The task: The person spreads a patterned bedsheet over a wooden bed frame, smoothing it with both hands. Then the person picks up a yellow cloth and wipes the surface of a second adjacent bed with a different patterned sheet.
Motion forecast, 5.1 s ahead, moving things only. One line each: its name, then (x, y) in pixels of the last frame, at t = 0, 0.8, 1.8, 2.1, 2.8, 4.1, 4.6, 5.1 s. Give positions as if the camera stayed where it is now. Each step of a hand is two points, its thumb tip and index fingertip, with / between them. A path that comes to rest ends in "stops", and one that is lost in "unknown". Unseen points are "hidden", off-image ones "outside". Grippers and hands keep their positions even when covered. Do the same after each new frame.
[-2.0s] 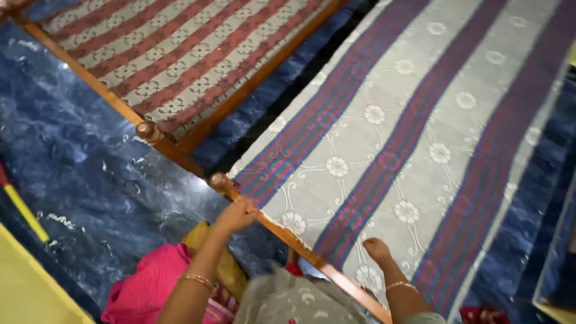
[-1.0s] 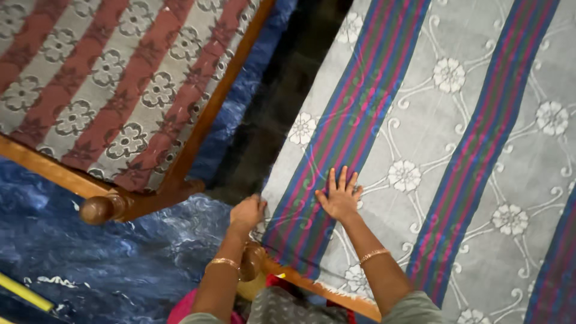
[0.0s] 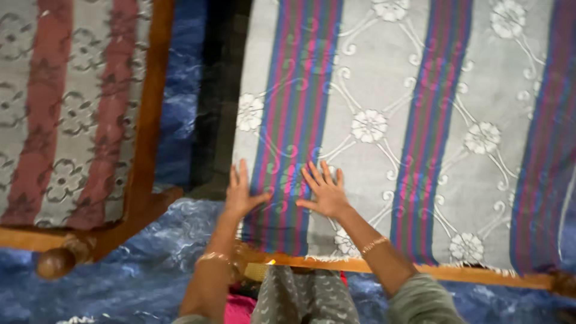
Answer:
grey floral bedsheet with purple stripes: (396, 135) (423, 155) (429, 133) (429, 128) outside stops
left hand: (270, 197)/(239, 159) (308, 209)/(306, 175) (454, 261)/(445, 241) (426, 249)/(429, 232) (409, 315)/(398, 282) (33, 290)/(36, 263) outside outside
right hand: (299, 205)/(306, 172) (431, 251)/(448, 224) (557, 264)/outside (534, 255)/(554, 242) outside/(508, 314) outside/(190, 281) (202, 307)/(223, 278) (84, 316)/(118, 286)

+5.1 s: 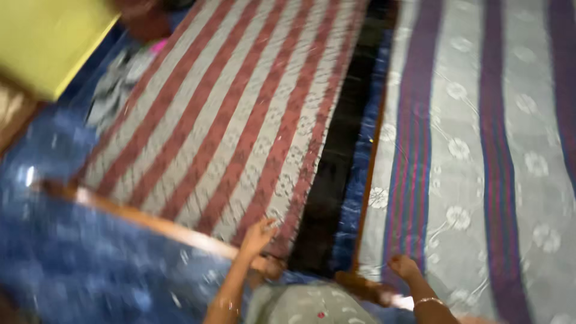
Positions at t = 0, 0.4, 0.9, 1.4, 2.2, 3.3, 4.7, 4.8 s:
left hand: (274, 229)/(272, 220) (285, 212)/(287, 208) (428, 262)/(429, 257) (547, 292)/(548, 284) outside outside outside outside
right hand: (373, 256)/(378, 250) (339, 241)/(345, 234) outside outside outside outside outside outside

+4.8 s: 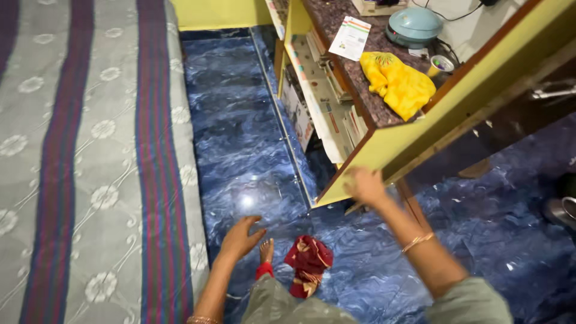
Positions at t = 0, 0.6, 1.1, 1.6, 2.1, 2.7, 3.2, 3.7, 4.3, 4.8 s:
yellow cloth: (398, 84) (396, 80) (354, 93) (336, 215) outside outside outside outside outside outside
left hand: (264, 230)/(259, 216) (260, 147)/(258, 141) (291, 125)/(288, 117) (326, 234)/(328, 219) outside outside outside unknown
right hand: (346, 186)/(348, 175) (389, 59)/(396, 61) (393, 49)/(379, 50) (379, 201)/(354, 203) outside outside outside outside unknown

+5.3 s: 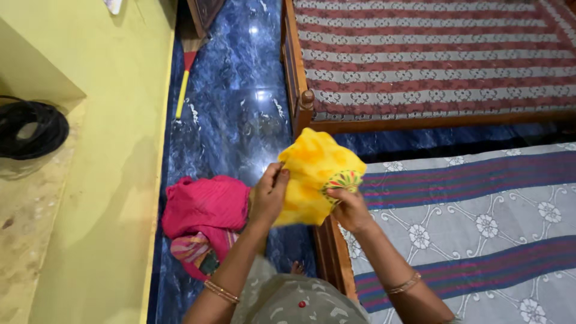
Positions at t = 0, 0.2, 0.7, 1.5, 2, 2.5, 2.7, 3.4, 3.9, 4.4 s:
yellow cloth: (315, 178) (310, 183) (325, 109) (296, 51) (285, 2) outside outside outside outside outside
left hand: (288, 173)/(289, 168) (301, 176)/(304, 174) (287, 100)/(291, 104) (287, 47)/(286, 41) outside/(255, 6) outside outside outside outside outside
right hand: (333, 194)/(330, 176) (326, 178)/(324, 167) (337, 108)/(336, 99) (314, 48)/(304, 52) outside outside outside outside outside outside

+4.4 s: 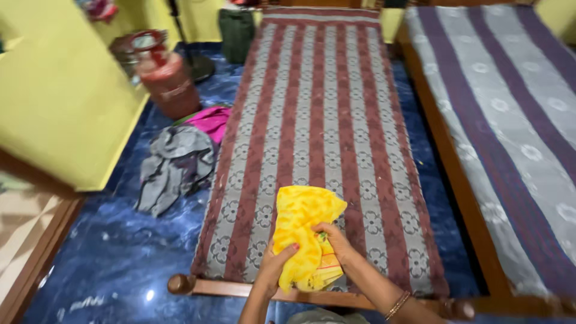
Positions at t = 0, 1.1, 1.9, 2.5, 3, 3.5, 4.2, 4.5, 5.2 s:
yellow cloth: (307, 234) outside outside outside outside outside outside (549, 44) (508, 11)
left hand: (297, 246)/(293, 232) outside outside outside outside outside outside/(575, 90) (532, 54)/(527, 49) (483, 12)/(485, 17)
right hand: (314, 225)/(302, 224) outside outside outside outside outside outside/(575, 70) (557, 37)/(546, 37) (522, 6)/outside

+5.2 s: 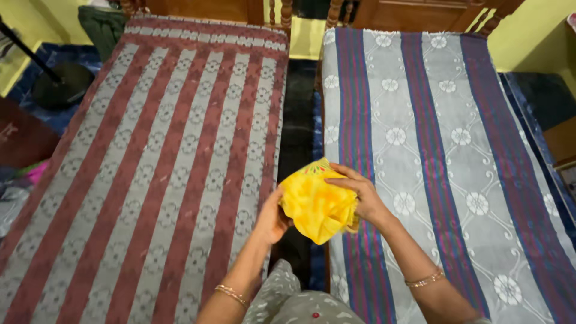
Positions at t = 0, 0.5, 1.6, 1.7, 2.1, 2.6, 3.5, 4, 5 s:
yellow cloth: (319, 202) (300, 114) (327, 69) (327, 66) (298, 34) (284, 22) (259, 53) (256, 26) (238, 49)
left hand: (282, 188)/(297, 187) (279, 105)/(288, 106) (309, 54)/(309, 55) (302, 55)/(303, 57) (260, 33)/(261, 34) (249, 33)/(250, 36) (259, 67)/(248, 68) (253, 64)/(242, 66) (253, 66)/(243, 67)
right hand: (334, 207)/(328, 182) (313, 110)/(313, 90) (337, 60)/(331, 60) (336, 56)/(331, 55) (305, 26)/(300, 29) (287, 15)/(284, 17) (269, 51)/(260, 47) (258, 37)/(253, 33) (248, 48)/(238, 47)

